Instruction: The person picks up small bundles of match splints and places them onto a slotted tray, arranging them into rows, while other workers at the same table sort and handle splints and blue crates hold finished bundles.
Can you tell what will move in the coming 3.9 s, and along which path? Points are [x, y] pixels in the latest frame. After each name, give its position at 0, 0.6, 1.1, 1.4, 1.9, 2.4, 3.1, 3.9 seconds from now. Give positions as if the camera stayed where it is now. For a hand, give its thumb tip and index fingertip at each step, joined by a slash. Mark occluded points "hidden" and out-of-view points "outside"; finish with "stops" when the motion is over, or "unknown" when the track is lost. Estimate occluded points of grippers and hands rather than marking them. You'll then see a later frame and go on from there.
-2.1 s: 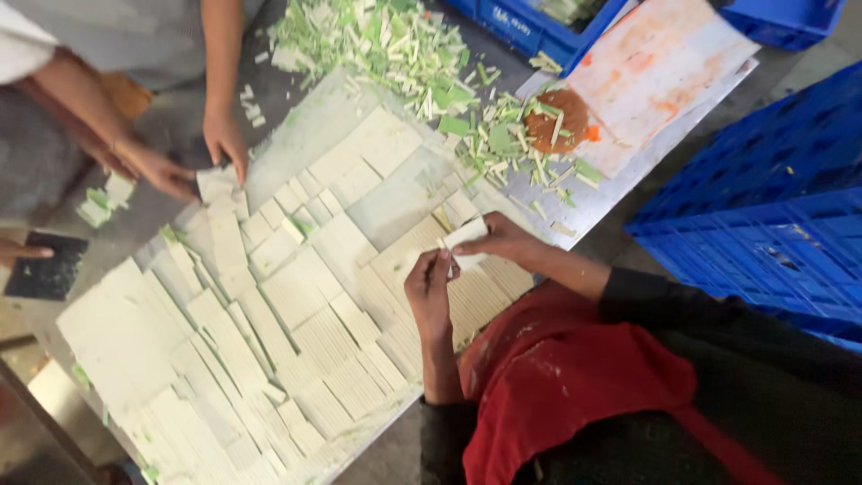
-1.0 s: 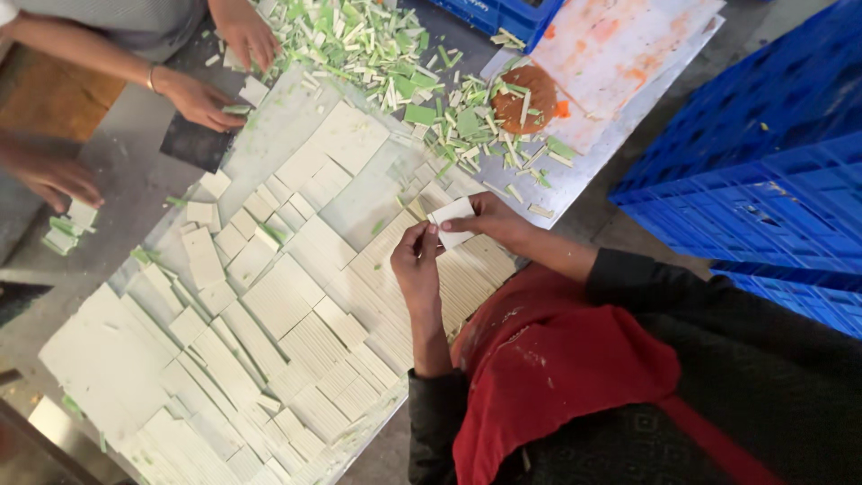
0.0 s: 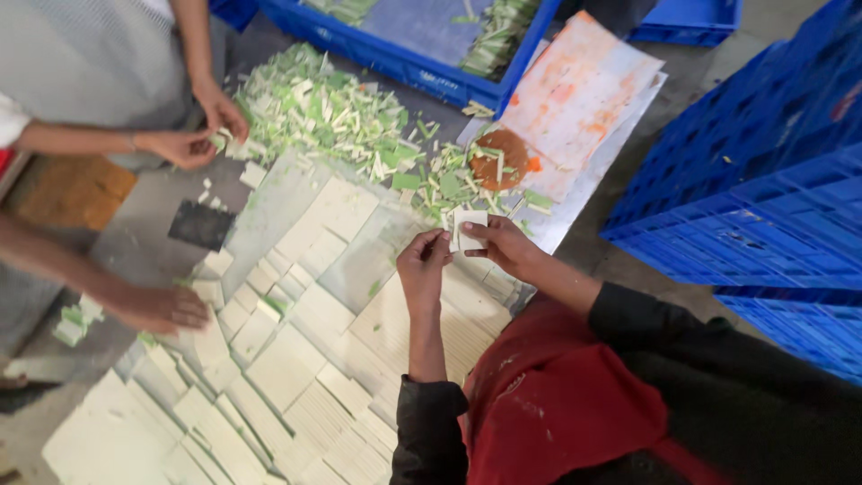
white and green splint bundle: [470, 229] [477, 227] [488, 216] [499, 213] [497, 213] [493, 207] [489, 211] [496, 205]
left hand: [444, 234]/[444, 231] [456, 219]/[456, 224] [452, 197]/[455, 193] [481, 210]/[479, 205] [475, 215]/[478, 213] [477, 200]/[474, 195] [476, 206]/[477, 204] [489, 201]/[486, 199]
right hand: [467, 225]/[462, 223] [474, 230]/[471, 222] [485, 213]/[479, 210] [496, 215]/[490, 207] [499, 215]/[491, 206] [495, 207]/[500, 207] [494, 210]/[494, 209] [503, 205]/[501, 202]

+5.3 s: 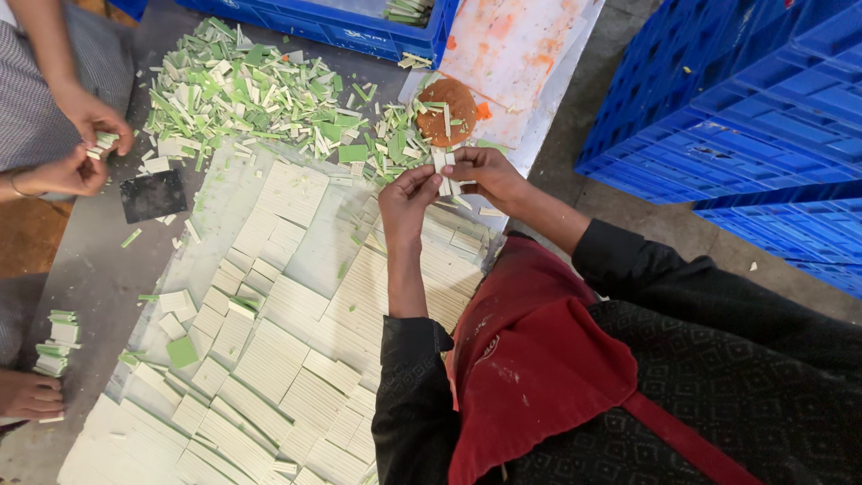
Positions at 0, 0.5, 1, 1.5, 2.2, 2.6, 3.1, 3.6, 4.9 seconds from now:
white and green splint bundle: [446, 171] [445, 170] [443, 141] [442, 151] [438, 160] [451, 173] [461, 236] [451, 233] [437, 227]
small white splint slab: hidden hidden hidden hidden hidden hidden hidden [387, 241] [419, 248]
left hand: [436, 177]/[433, 168] [433, 175]/[432, 165] [422, 146]/[418, 140] [436, 157]/[434, 155] [432, 160]/[439, 160] [450, 174]/[443, 177] [410, 226]/[387, 203] [378, 246]/[376, 243] [407, 244]/[409, 239]
right hand: [449, 169]/[446, 166] [448, 168]/[445, 164] [442, 138]/[436, 136] [446, 147]/[442, 143] [443, 150]/[436, 149] [451, 155]/[450, 160] [457, 226]/[451, 233] [440, 216]/[439, 234] [416, 249]/[415, 247]

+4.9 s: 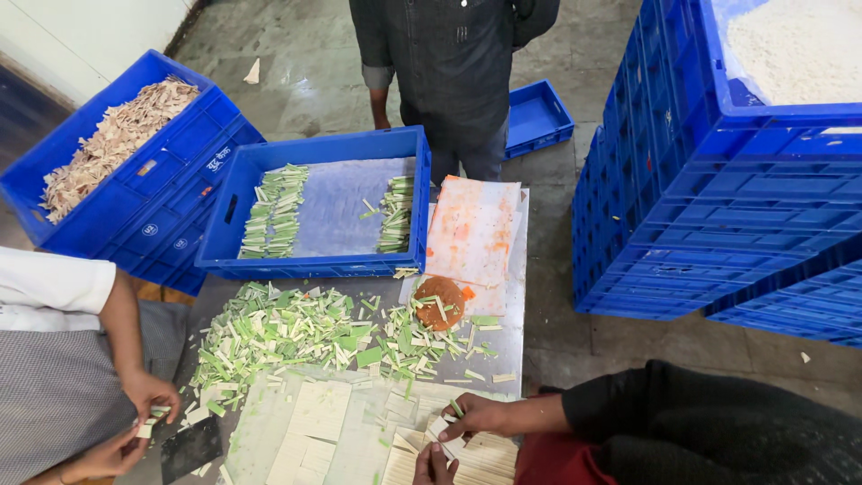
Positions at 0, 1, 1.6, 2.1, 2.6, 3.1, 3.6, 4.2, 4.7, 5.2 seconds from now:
white and green splint bundle: [455, 408] [456, 410] [458, 413] [462, 411] [460, 411] [466, 404] [468, 395] [459, 401] [471, 392] [471, 415]
left hand: [432, 434]/[434, 428] [441, 442]/[443, 440] [442, 448]/[443, 445] [445, 451]/[448, 447] [444, 446]/[452, 443] [449, 442]/[456, 449] [454, 434]/[458, 437] [451, 432]/[453, 435] [403, 369]/[407, 373] [479, 422]/[450, 409]
right hand: [441, 438]/[440, 436] [443, 443]/[450, 438] [447, 440]/[446, 438] [452, 439]/[449, 436] [450, 437]/[449, 435] [456, 423]/[452, 422] [463, 418]/[460, 414] [462, 409]/[455, 409] [465, 384]/[457, 390] [467, 402]/[460, 409]

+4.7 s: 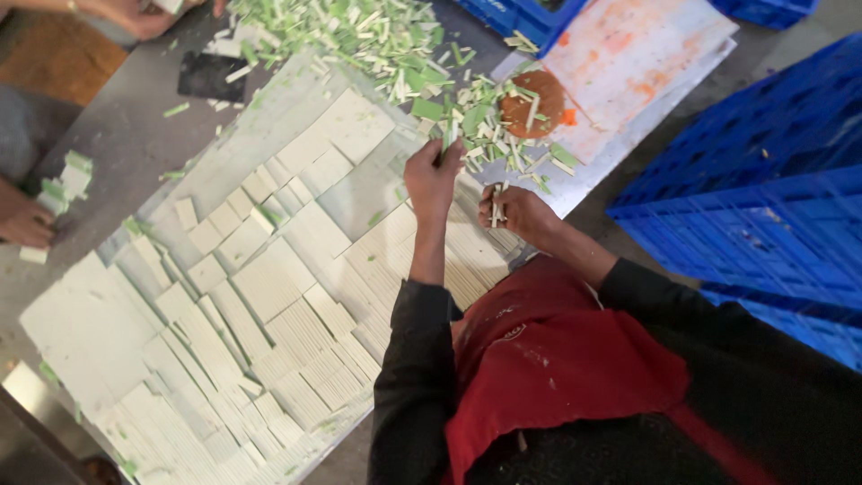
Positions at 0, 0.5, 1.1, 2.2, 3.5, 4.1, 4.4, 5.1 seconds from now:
white and green splint bundle: [497, 206] [484, 223] [493, 286] [495, 285] [474, 222] [476, 221] [479, 219] [467, 220]
left hand: [459, 141]/[457, 147] [491, 234]/[474, 206] [501, 298]/[496, 252] [428, 229]/[439, 210] [446, 239]/[444, 234] [443, 235]/[444, 233] [437, 224]/[432, 224] [433, 230]/[434, 230]
right hand: [497, 196]/[486, 196] [485, 211]/[474, 213] [494, 280]/[488, 279] [488, 297]/[488, 303] [456, 234]/[457, 230] [458, 229]/[457, 232] [462, 226]/[462, 229] [446, 228]/[447, 227]

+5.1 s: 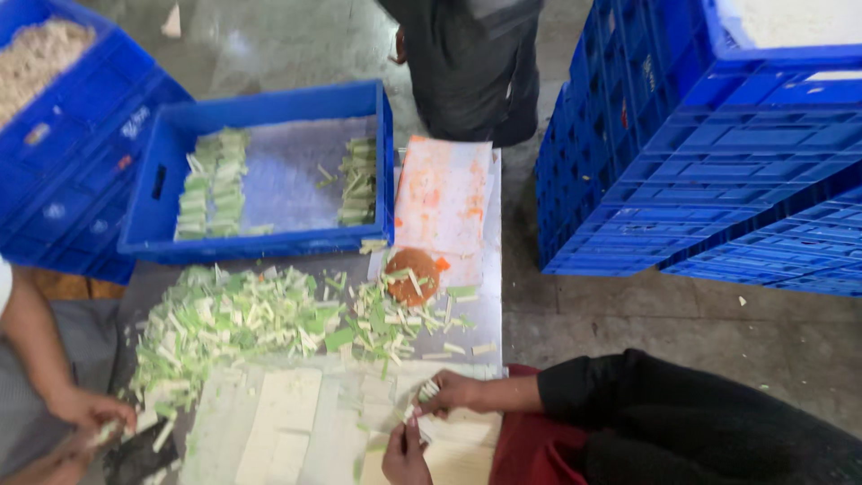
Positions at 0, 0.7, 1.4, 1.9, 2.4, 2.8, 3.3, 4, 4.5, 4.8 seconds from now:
white and green splint bundle: [428, 391] [436, 388] [435, 388] [437, 389] [438, 398] [443, 402] [433, 412] [458, 432] [472, 431] [489, 451]
left hand: [411, 420]/[413, 419] [421, 415]/[422, 413] [418, 419]/[422, 412] [424, 421]/[422, 409] [424, 424]/[420, 421] [436, 424]/[430, 425] [424, 443]/[417, 451] [470, 440]/[427, 403] [331, 484]/outside outside
right hand: [417, 414]/[418, 411] [430, 411]/[427, 408] [428, 408]/[422, 408] [427, 406]/[424, 406] [430, 400]/[426, 402] [433, 395]/[430, 398] [439, 436]/[428, 427] [461, 440]/[442, 436] [463, 445]/[461, 451] [493, 472]/[498, 473]

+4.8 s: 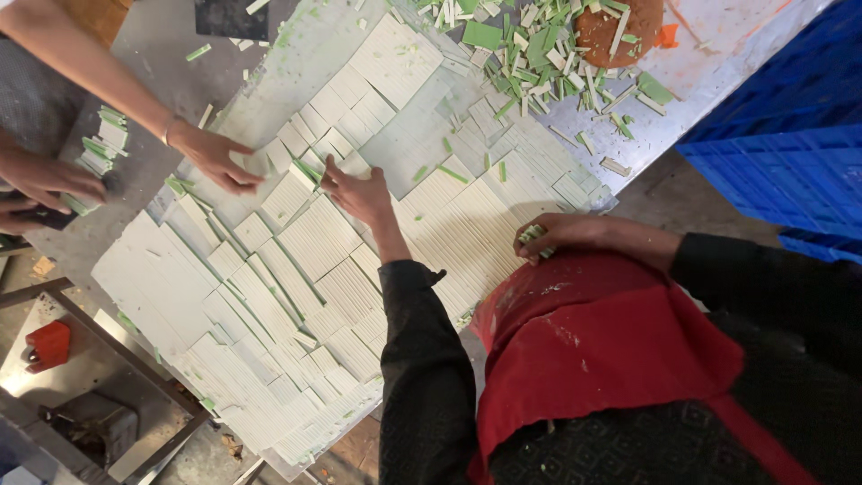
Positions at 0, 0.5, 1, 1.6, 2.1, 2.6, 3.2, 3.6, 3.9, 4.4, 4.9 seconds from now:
white and green splint bundle: [533, 240] [526, 225] [519, 202] [522, 170] [525, 171] [523, 170] [512, 177] [517, 178] [514, 185] [508, 164] [511, 158]
small white splint slab: [354, 168] [355, 164] [373, 166] [498, 182] [495, 184] [494, 183] hidden hidden hidden hidden hidden
small white splint slab: hidden [388, 186] [388, 186] [388, 186] [388, 186] [388, 186] [388, 186] [392, 183] [384, 171] [483, 181] [500, 180]
left hand: [374, 170]/[327, 155] [373, 165]/[344, 155] [380, 162]/[367, 166] [483, 180]/[479, 174] [484, 182]/[482, 177] [490, 183]/[487, 176] [513, 188]/[484, 157] [413, 182]/[374, 165] [404, 174]/[365, 150] [481, 162]/[476, 156] [478, 179]/[478, 178]
right hand: [525, 255]/[525, 258] [514, 239]/[517, 245] [502, 206]/[499, 210] [502, 184]/[497, 174] [503, 186]/[498, 175] [504, 190]/[499, 173] [511, 170]/[500, 170] [510, 179]/[499, 170] [504, 184]/[498, 176] [490, 178]/[484, 165] [500, 172]/[495, 154]

